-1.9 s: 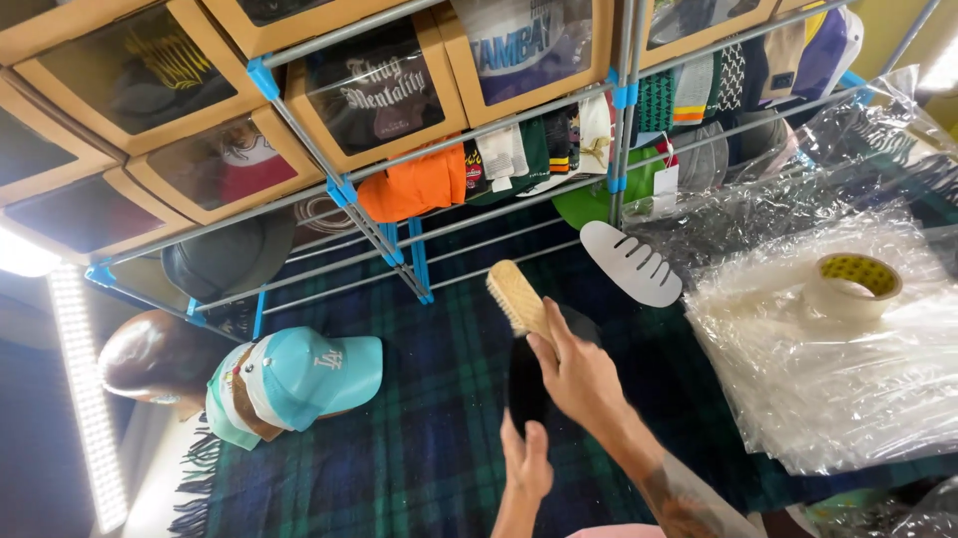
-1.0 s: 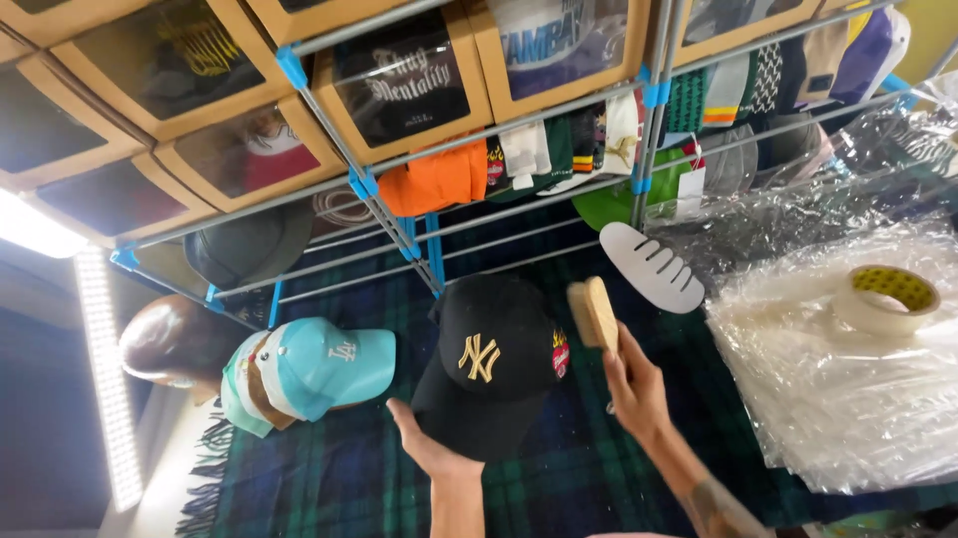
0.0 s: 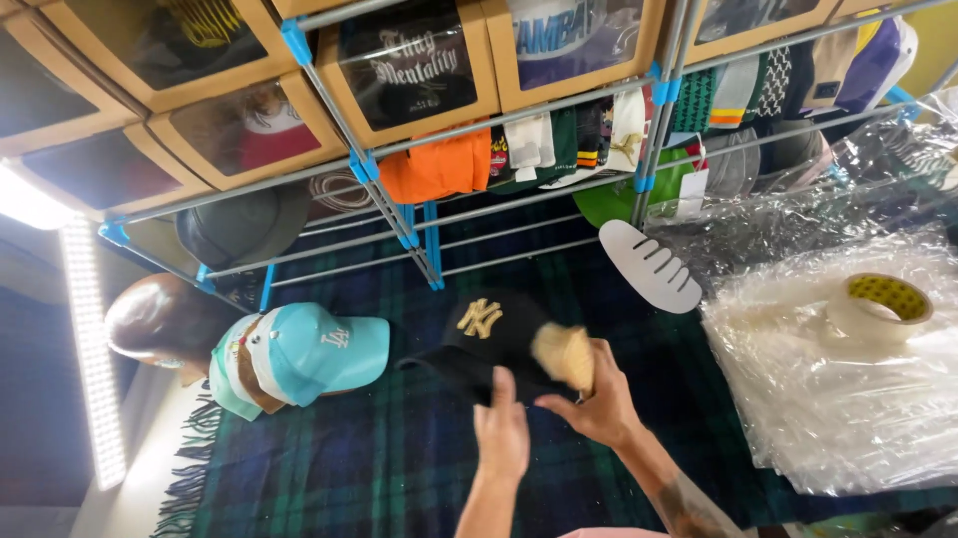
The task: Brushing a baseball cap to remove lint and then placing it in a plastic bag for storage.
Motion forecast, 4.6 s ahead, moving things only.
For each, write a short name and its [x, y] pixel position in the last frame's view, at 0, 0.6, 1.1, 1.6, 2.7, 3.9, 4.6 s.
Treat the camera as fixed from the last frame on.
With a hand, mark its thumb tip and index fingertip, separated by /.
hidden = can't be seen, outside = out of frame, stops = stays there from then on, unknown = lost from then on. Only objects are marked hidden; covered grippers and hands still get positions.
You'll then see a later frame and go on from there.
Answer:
black NY baseball cap: [486, 347] [558, 364] [520, 293] [570, 298] [536, 385] [542, 400] [537, 379]
wooden lint brush: [569, 360] [538, 292] [523, 370] [548, 348] [660, 374] stops
white slotted cap shaper insert: [650, 266] [650, 266] [650, 266] [650, 266] [650, 266] [633, 263] [570, 380]
left hand: [498, 371]/[510, 364] [532, 362]/[522, 339] [493, 360]/[480, 331] [525, 391]/[511, 353] [495, 386]/[495, 367] [494, 437]/[488, 423] [494, 419]/[481, 391]
right hand: [546, 397]/[577, 337] [559, 306]/[564, 284] [541, 405]/[548, 359] [557, 329]/[553, 330] [602, 363]/[613, 326] [643, 268]/[663, 244] [559, 360]/[562, 369]

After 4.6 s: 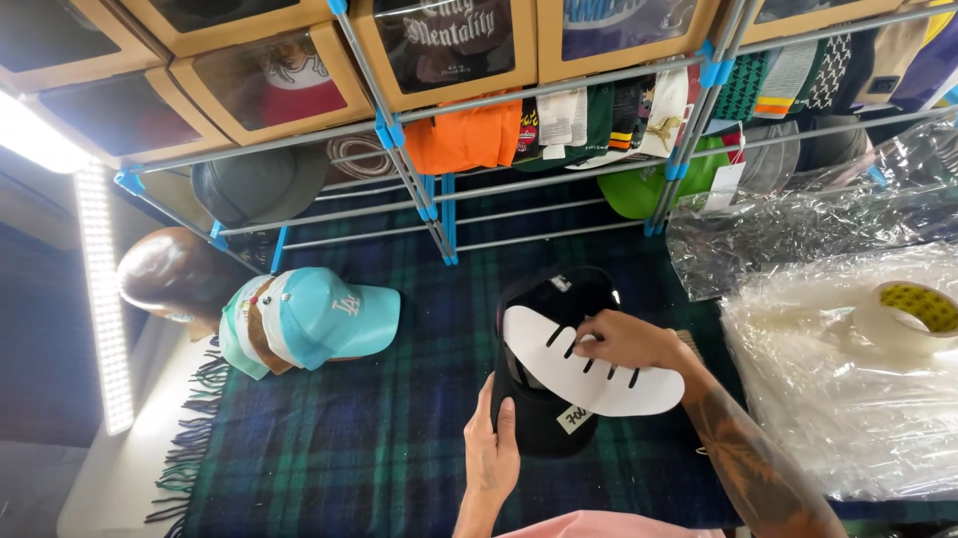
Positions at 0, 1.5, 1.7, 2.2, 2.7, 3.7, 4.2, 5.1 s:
black NY baseball cap: [551, 363] [530, 367] [539, 374] [541, 383] [540, 375] [522, 359] [536, 377] [529, 371]
white slotted cap shaper insert: [590, 366] [525, 336] [535, 340] [537, 360] [535, 346] [508, 349] [530, 367] [521, 350]
left hand: [505, 399]/[493, 370] [476, 410]/[470, 375] [482, 412]/[475, 377] [481, 414]/[472, 381] [479, 414]/[471, 384] [462, 411]/[452, 383] [470, 418]/[463, 387] [464, 419]/[456, 387]
right hand: [574, 346]/[575, 355] [506, 321]/[509, 305] [504, 321]/[516, 320] [504, 344]/[508, 340] [496, 346]/[501, 321] [520, 380]/[513, 332] [524, 365]/[530, 358] [522, 341]/[523, 339]

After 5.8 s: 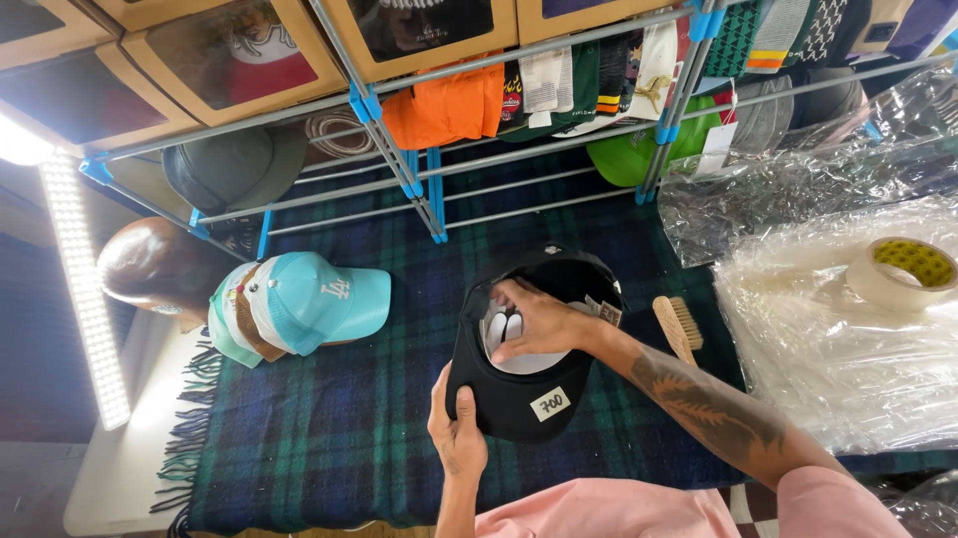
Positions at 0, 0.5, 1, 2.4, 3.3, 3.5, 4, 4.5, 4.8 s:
black NY baseball cap: [530, 347] [530, 351] [535, 354] [520, 347] [518, 358] [525, 359] [533, 353] [502, 335] [529, 315]
white slotted cap shaper insert: [516, 338] [518, 339] [523, 339] [507, 333] [511, 341] [516, 343] [525, 344] [496, 324] [528, 307]
left hand: [463, 392]/[454, 363] [468, 395]/[460, 364] [469, 396]/[462, 365] [455, 398]/[446, 369] [447, 402]/[437, 373] [453, 401]/[444, 373] [460, 399]/[453, 369] [447, 391]/[438, 368] [500, 383]/[477, 363]
right hand: [495, 360]/[491, 303] [485, 349]/[491, 310] [486, 312]/[494, 313] [523, 357]/[509, 315] [522, 342]/[529, 335] [521, 354]/[520, 342] [493, 330]/[493, 307] [532, 321]/[541, 296] [557, 368]/[567, 389]

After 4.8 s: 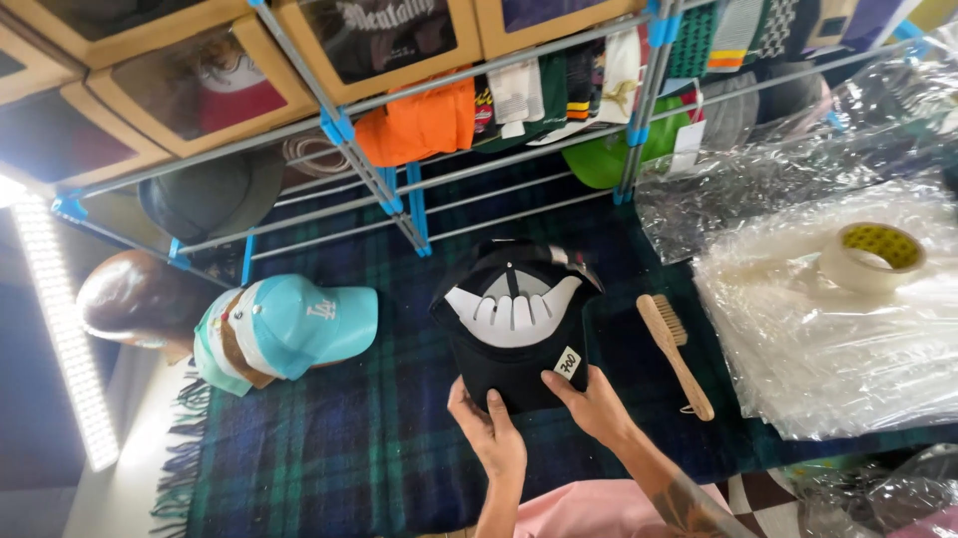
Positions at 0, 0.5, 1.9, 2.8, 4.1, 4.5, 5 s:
black NY baseball cap: [513, 323] [506, 340] [492, 310] [505, 305] [488, 317] [455, 316] [542, 306]
wooden lint brush: [675, 354] [675, 354] [669, 343] [490, 389] [528, 390] [632, 325] [587, 386]
white slotted cap shaper insert: [512, 315] [501, 342] hidden hidden hidden hidden hidden
left hand: [489, 393]/[465, 375] [543, 351]/[537, 334] [452, 338]/[469, 319] [452, 345]/[496, 317] [428, 352]/[455, 324] [408, 352]/[435, 310] [477, 357]/[487, 336]
right hand: [545, 374]/[557, 394] [552, 391]/[555, 398] [655, 371]/[690, 351] [545, 372]/[532, 345] [573, 376]/[555, 355] [640, 340]/[651, 331] [575, 278]/[571, 273]

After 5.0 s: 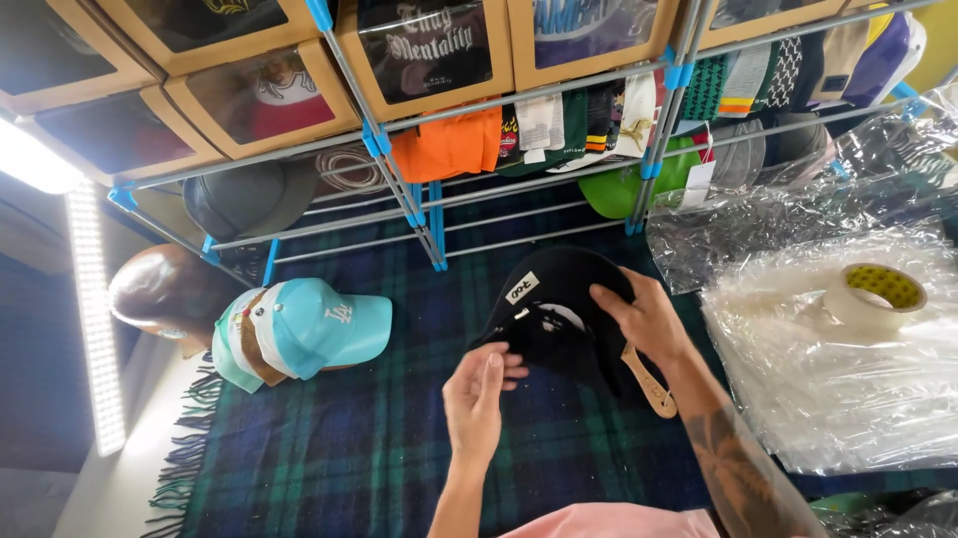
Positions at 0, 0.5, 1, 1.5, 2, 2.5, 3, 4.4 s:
black NY baseball cap: [557, 314] [557, 326] [545, 409] [504, 327] [499, 352] [541, 321] [519, 305] [523, 302]
left hand: [495, 352]/[504, 336] [496, 357]/[486, 340] [513, 370]/[524, 365] [406, 366]/[454, 330] [430, 292]/[442, 303] [427, 291]/[445, 270] [465, 323]/[478, 323] [498, 344]/[492, 331]
right hand: [591, 287]/[586, 285] [583, 298]/[580, 293] [540, 372]/[535, 314] [569, 306]/[563, 310] [531, 460]/[508, 432] [566, 375]/[546, 355] [577, 305]/[571, 319] [579, 299]/[561, 312]

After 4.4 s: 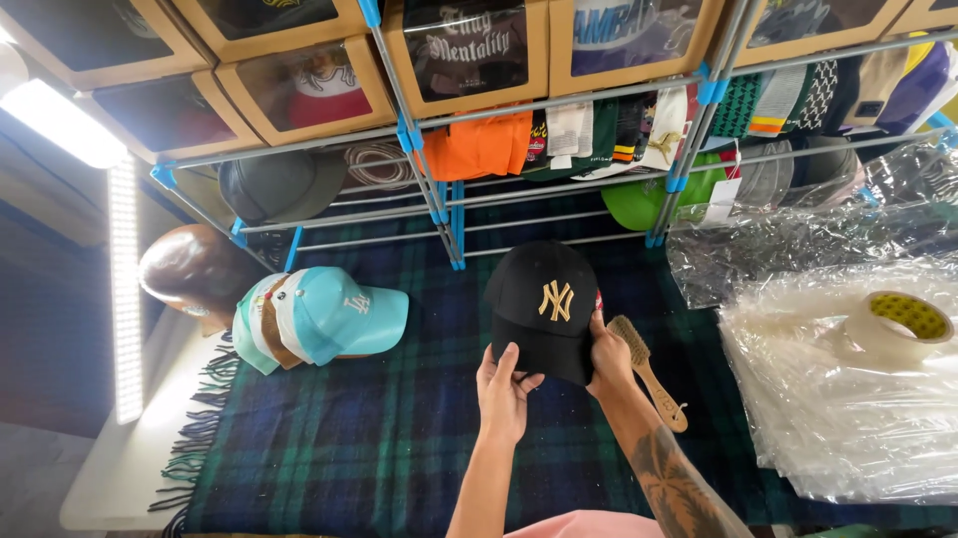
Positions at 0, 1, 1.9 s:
black NY baseball cap: [542, 308] [343, 254] [444, 158]
left hand: [514, 346]/[509, 334] [315, 283]/[303, 282] [399, 166]/[395, 162]
right hand: [597, 309]/[578, 321] [514, 233]/[508, 239] [463, 125]/[471, 124]

